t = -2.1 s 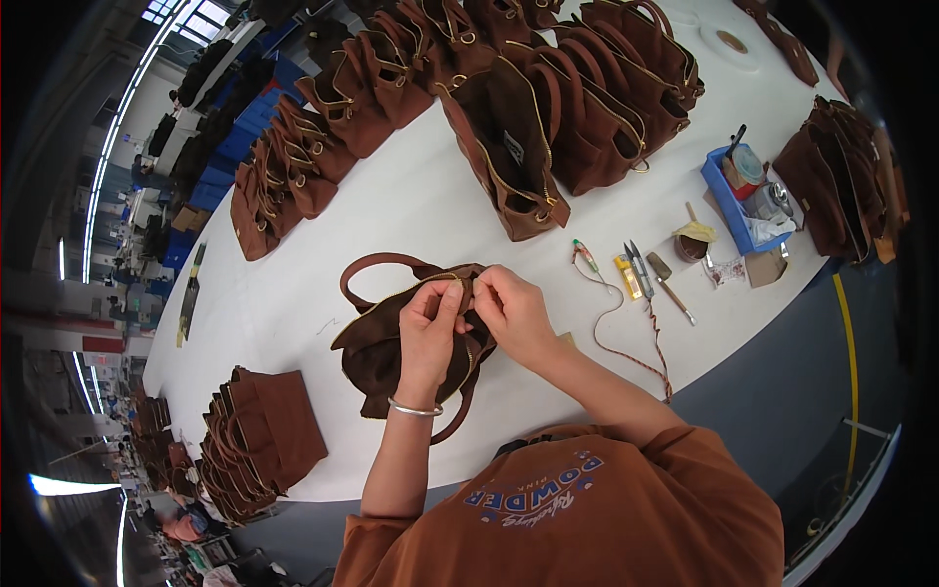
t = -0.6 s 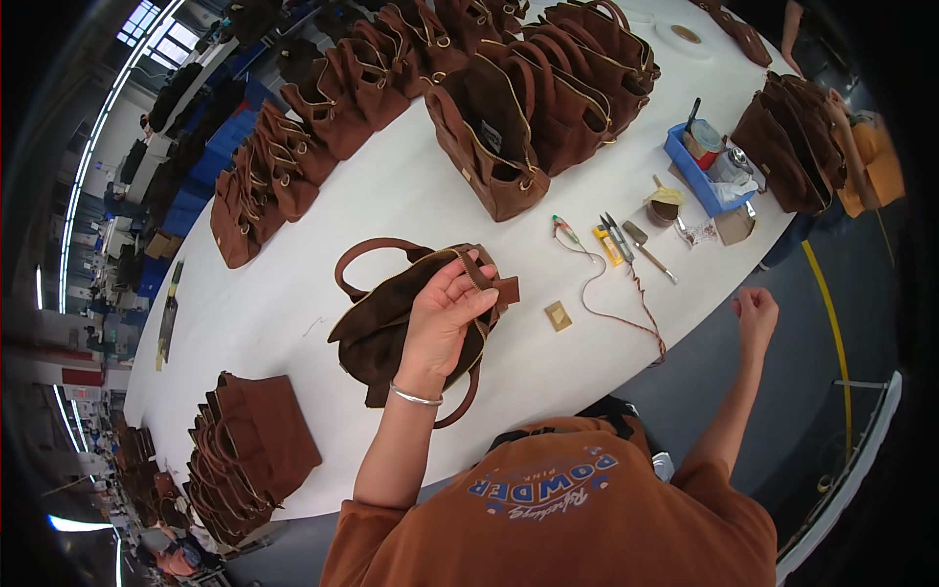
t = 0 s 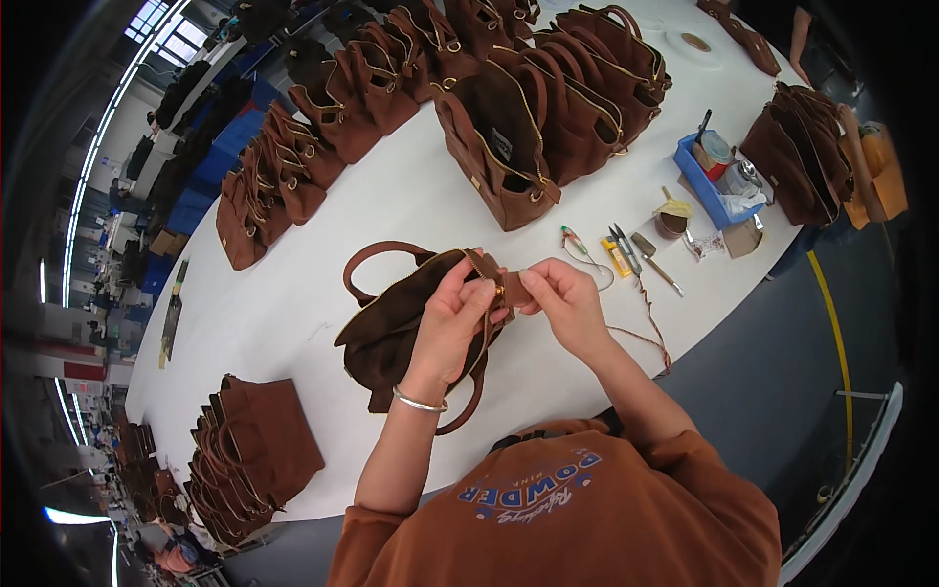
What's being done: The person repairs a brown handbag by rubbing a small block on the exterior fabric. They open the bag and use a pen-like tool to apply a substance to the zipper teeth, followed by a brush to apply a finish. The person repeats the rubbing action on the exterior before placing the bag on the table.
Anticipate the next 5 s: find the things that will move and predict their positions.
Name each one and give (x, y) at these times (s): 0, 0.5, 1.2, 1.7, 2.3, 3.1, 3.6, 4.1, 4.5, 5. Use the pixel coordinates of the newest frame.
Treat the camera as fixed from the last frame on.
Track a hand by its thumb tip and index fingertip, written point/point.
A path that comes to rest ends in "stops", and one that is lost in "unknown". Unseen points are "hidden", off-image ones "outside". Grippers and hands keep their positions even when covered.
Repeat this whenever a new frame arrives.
brown handbag with gold zipper: (414, 326) (432, 298) (449, 283) (450, 291) (447, 313) (446, 322) (455, 315) (459, 314) (470, 313) (472, 311)
left hand: (488, 284)/(485, 256) (497, 305)/(488, 255) (458, 232)/(470, 245) (438, 237)/(460, 242) (443, 319)/(465, 309) (468, 297)/(454, 294) (468, 298)/(456, 285) (466, 297)/(456, 288) (472, 293)/(468, 283) (469, 290)/(468, 288)
right hand: (528, 273)/(520, 278) (547, 218)/(542, 234) (512, 209)/(500, 210) (493, 261)/(483, 232) (490, 276)/(485, 263) (479, 286)/(475, 277) (479, 284)/(480, 282) (478, 285)/(478, 284) (480, 291)/(476, 290) (597, 243)/(596, 242)

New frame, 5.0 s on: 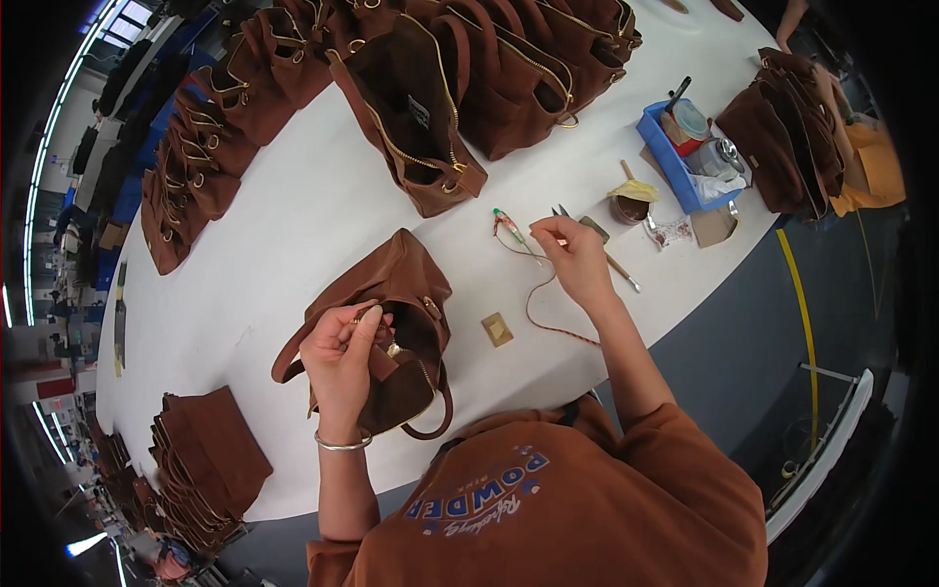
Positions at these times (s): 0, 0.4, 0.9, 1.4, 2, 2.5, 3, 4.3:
brown handbag with gold zipper: (379, 335) (365, 330) stops
green-tipped pen tool with twisted cord: (511, 226) (523, 225) (470, 273) (457, 283) (458, 287) (460, 291) (460, 289) (469, 257)
left hand: (373, 311)/(374, 305) (386, 325)/(386, 317) (395, 337)/(392, 326) (398, 336)/(394, 326) (399, 340)/(396, 330) (400, 341)/(397, 330) (394, 338)/(390, 327) (387, 327)/(380, 318)
right hand: (537, 234)/(537, 232) (534, 247)/(534, 233) (428, 310)/(434, 285) (411, 316)/(420, 292) (410, 320)/(419, 297) (408, 324)/(417, 302) (410, 316)/(419, 299) (444, 270)/(443, 270)

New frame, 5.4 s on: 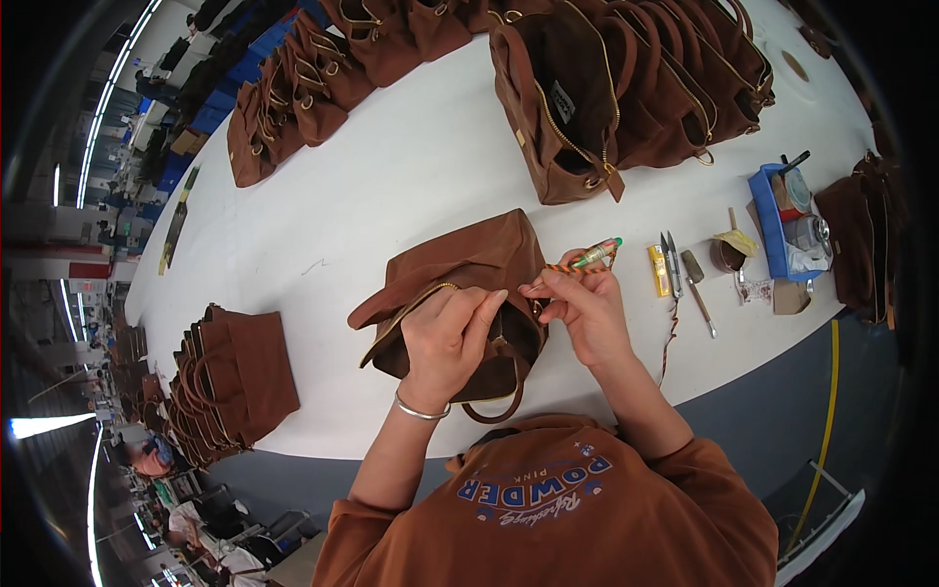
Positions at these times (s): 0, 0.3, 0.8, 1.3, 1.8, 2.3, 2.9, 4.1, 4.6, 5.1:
brown handbag with gold zipper: (462, 293) (463, 293) (463, 296) (464, 297) (438, 305) (426, 284) (435, 289) (438, 297) (441, 305) (440, 308)
green-tipped pen tool with twisted cord: (584, 260) (584, 260) (583, 258) (590, 255) (550, 294) (542, 278) (549, 304) (538, 365) (624, 323) (580, 282)
left hand: (497, 296)/(486, 297) (500, 302)/(488, 285) (488, 285)/(481, 270) (480, 274)/(475, 268) (417, 219)/(423, 207) (466, 322)/(454, 282) (482, 319)/(484, 281) (471, 331)/(470, 320) (493, 335)/(488, 321) (494, 336)/(491, 323)
right hand: (554, 272)/(554, 268) (551, 272)/(552, 267) (551, 267)/(553, 265) (557, 267)/(558, 259) (514, 317)/(503, 302) (483, 282)/(488, 297) (499, 309)/(490, 307) (507, 333)/(492, 311) (584, 285)/(558, 283) (537, 309)/(520, 303)

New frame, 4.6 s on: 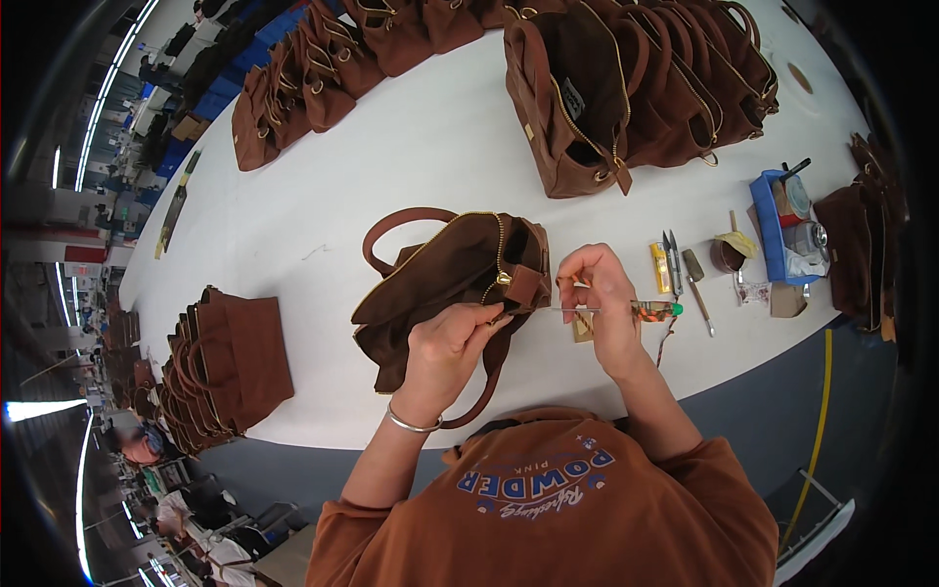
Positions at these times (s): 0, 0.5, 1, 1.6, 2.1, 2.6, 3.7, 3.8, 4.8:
brown handbag with gold zipper: (448, 289) (447, 292) (446, 292) (458, 285) (477, 285) (449, 288) stops
green-tipped pen tool with twisted cord: (631, 311) (588, 270) (572, 264) (567, 282) (599, 247) (612, 261) (573, 264) (578, 275) (584, 284)
right hand: (593, 273)/(566, 270) (545, 295)/(527, 289) (519, 296)/(520, 288) (559, 289)/(565, 280) (605, 283)/(588, 293) (568, 280)/(575, 283) (523, 291)/(531, 291) (521, 299)/(530, 299) (537, 297)/(541, 296)

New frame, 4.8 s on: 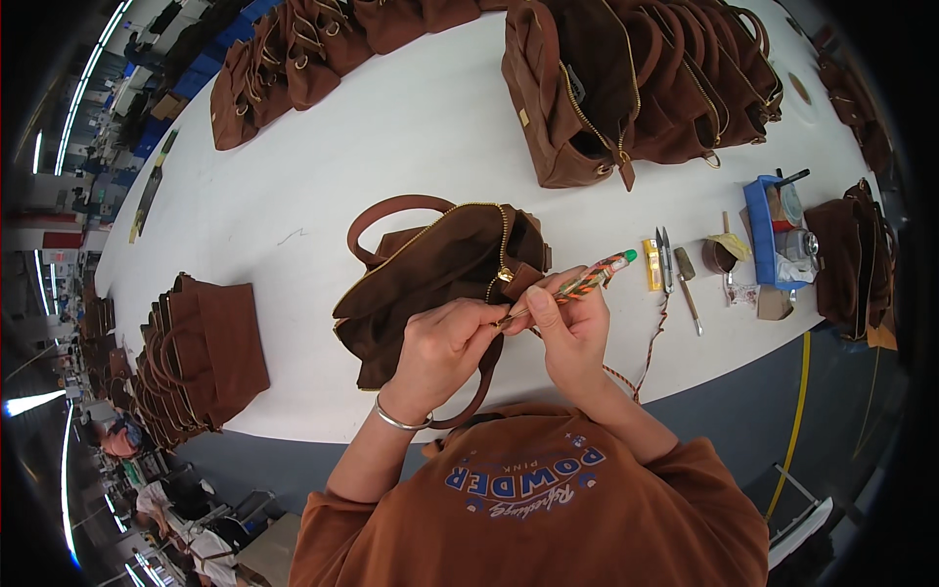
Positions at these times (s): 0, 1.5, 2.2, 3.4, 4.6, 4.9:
green-tipped pen tool with twisted cord: (584, 282) (580, 270) (586, 318) (576, 274) (573, 267) (557, 257)
left hand: (494, 322)/(497, 314) (494, 326)/(499, 316) (494, 324)/(499, 315) (493, 325)/(495, 315) (491, 324)/(489, 310) (476, 318)/(473, 298)
right hand: (534, 294)/(538, 292) (533, 290)/(536, 293) (527, 315)/(540, 314) (523, 294)/(525, 295) (528, 283)/(531, 287) (519, 294)/(520, 288)

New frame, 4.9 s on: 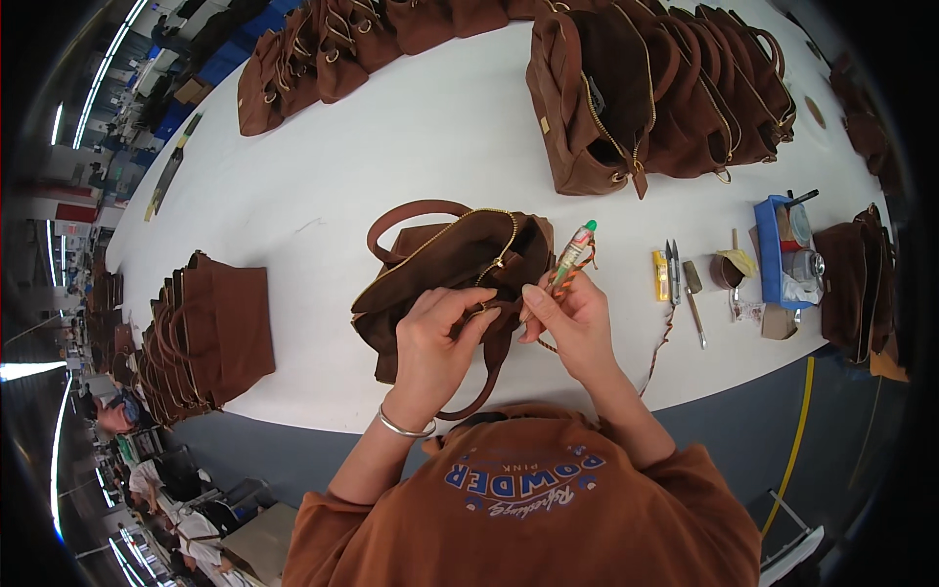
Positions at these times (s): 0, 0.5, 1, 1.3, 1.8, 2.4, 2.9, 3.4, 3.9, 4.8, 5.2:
green-tipped pen tool with twisted cord: (569, 258) (537, 281) (535, 292) (548, 285) (575, 264) (572, 271) stops
right hand: (531, 291)/(532, 286) (504, 317)/(503, 303) (502, 310)/(498, 297) (502, 300)/(495, 280) (525, 289)/(526, 266) (522, 287)/(529, 277) (518, 293)/(521, 286) (534, 281)/(541, 276) (529, 290)/(537, 280) stops

